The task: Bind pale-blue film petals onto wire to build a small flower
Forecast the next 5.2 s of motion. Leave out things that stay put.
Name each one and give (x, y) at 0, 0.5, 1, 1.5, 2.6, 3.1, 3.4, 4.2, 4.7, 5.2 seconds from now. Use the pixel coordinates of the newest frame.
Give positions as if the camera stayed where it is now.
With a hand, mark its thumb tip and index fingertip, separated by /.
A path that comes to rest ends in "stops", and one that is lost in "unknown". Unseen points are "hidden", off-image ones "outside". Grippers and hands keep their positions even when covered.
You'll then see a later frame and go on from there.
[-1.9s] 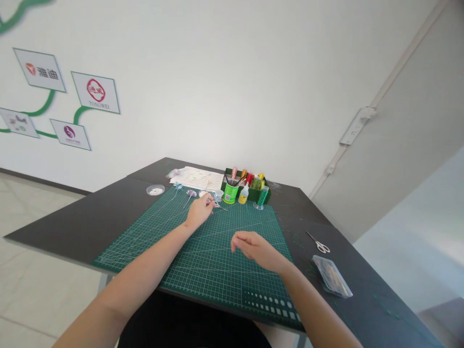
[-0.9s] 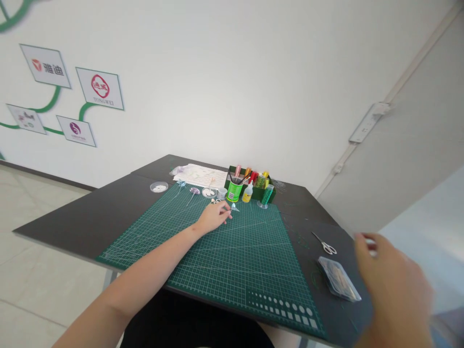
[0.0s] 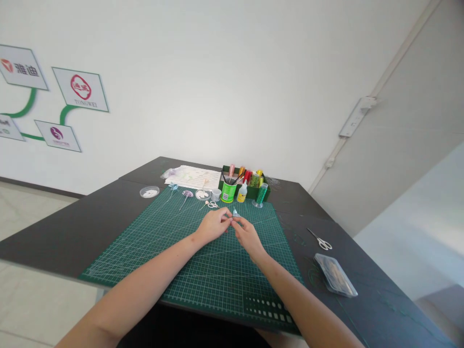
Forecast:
pale-blue film flower on wire stem: (235, 213) (235, 214) (238, 226) (245, 235) (225, 207) (222, 204) (216, 202) (231, 213) stops
left hand: (232, 221)/(232, 221) (231, 221)/(232, 220) (232, 228)/(231, 231) (236, 235)/(237, 238) (219, 211)/(219, 213) (218, 209)/(219, 208) (213, 205)/(213, 206) (227, 219)/(228, 220) stops
right hand: (232, 220)/(230, 222) (236, 220)/(233, 224) (238, 221)/(233, 222) (242, 217)/(237, 217) (232, 239)/(228, 243) (232, 238)/(229, 242) (248, 215)/(247, 212) (229, 225)/(224, 224) (233, 223)/(230, 225) (232, 223)/(229, 226)

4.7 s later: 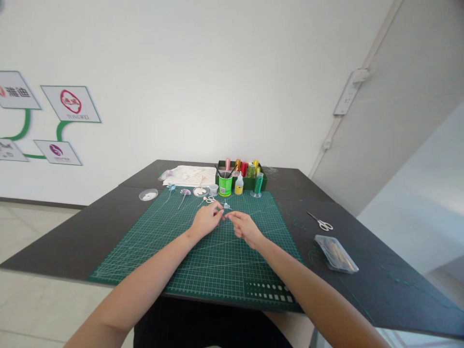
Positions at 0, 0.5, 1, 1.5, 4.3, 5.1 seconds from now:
pale-blue film flower on wire stem: (227, 206) (228, 206) (229, 216) (240, 222) (227, 197) (229, 206)
left hand: (223, 212)/(224, 213) (223, 212)/(223, 214) (227, 219)/(227, 220) (232, 224)/(232, 227) (225, 199)/(223, 203) (227, 211)/(225, 214)
right hand: (228, 215)/(226, 217) (228, 215)/(225, 219) (230, 213)/(225, 215) (237, 207)/(232, 208) (245, 190)/(245, 183) (230, 209)/(227, 217)

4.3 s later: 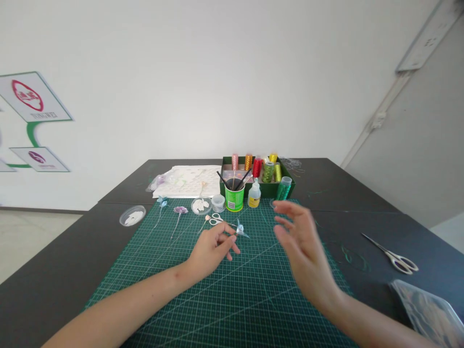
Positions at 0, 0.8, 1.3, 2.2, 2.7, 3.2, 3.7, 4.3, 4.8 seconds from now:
pale-blue film flower on wire stem: (240, 230) (245, 244) (256, 280) (249, 260) (240, 249) (251, 266) (272, 303) (264, 281) (245, 254)
left hand: (237, 237)/(235, 239) (242, 251)/(238, 254) (243, 279)/(242, 282) (240, 273)/(237, 272) (233, 259)/(232, 263) (240, 274)/(240, 280) (259, 308)/(257, 312) (258, 295)/(253, 295) (241, 266)/(240, 270)
right hand: (275, 231)/(272, 214) (247, 255)/(243, 264) (255, 265)/(246, 266) (254, 266)/(251, 271) (252, 279)/(252, 286) (260, 279)/(261, 287) (265, 268)/(255, 268) (258, 261)/(255, 263) (255, 268)/(256, 276)

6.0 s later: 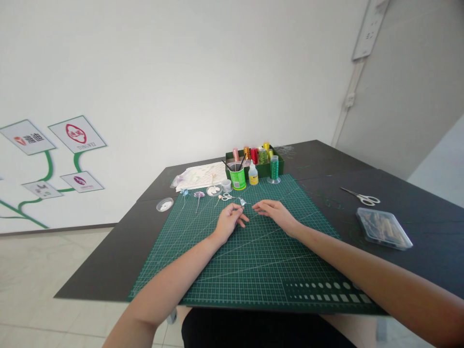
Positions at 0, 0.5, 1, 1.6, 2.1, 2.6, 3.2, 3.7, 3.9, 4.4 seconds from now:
pale-blue film flower on wire stem: (242, 202) (251, 206) (251, 207) (247, 206) (252, 215) (262, 225) (263, 225) (262, 222) (260, 218) (244, 203)
left hand: (245, 208)/(243, 211) (252, 213)/(251, 215) (250, 215)/(249, 216) (245, 213)/(244, 216) (245, 219)/(246, 221) (252, 227)/(254, 229) (253, 227)/(254, 228) (253, 228)/(254, 227) (252, 223)/(252, 224) (243, 212)/(241, 212)
right hand: (257, 204)/(254, 209) (249, 213)/(250, 215) (249, 213)/(249, 218) (250, 213)/(246, 214) (252, 209)/(248, 211) (255, 206)/(250, 208) (257, 206)/(251, 207) (256, 208)/(251, 209) (256, 208)/(251, 210) (252, 215)/(248, 219)

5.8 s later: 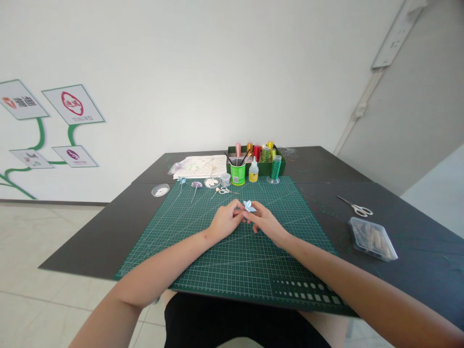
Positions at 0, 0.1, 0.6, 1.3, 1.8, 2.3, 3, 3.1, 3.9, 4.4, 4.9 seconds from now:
pale-blue film flower on wire stem: (248, 206) (250, 207) (247, 204) (247, 203) (249, 202) (251, 202) (248, 199) (248, 199) (237, 196) stops
left hand: (246, 213)/(244, 212) (246, 214)/(245, 212) (248, 213)/(245, 197) (251, 211)/(250, 209) (250, 211)/(248, 213) (251, 210)/(251, 214) (249, 208)/(247, 211) (249, 208)/(247, 212) (240, 202)/(238, 204) stops
right hand: (242, 213)/(242, 208) (241, 215)/(243, 210) (246, 210)/(245, 211) (248, 207)/(247, 210) (249, 207)/(248, 210) (250, 206)/(251, 209) (249, 205)/(248, 207) (249, 205)/(248, 207) (257, 204)/(255, 209) (283, 196)/(283, 201) (267, 202)/(254, 196)

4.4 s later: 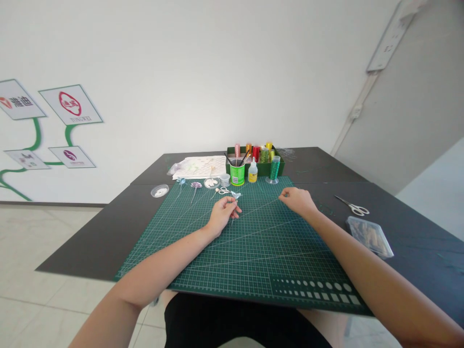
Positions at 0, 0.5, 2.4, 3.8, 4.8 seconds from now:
pale-blue film flower on wire stem: (236, 196) (239, 197) (250, 202) stops
left hand: (239, 202)/(237, 204) (241, 204)/(240, 206) (230, 173)/(228, 169) (244, 206)/(245, 214) (250, 211)/(252, 218)
right hand: (282, 196)/(282, 201) (266, 202)/(254, 196) (247, 208)/(245, 211) stops

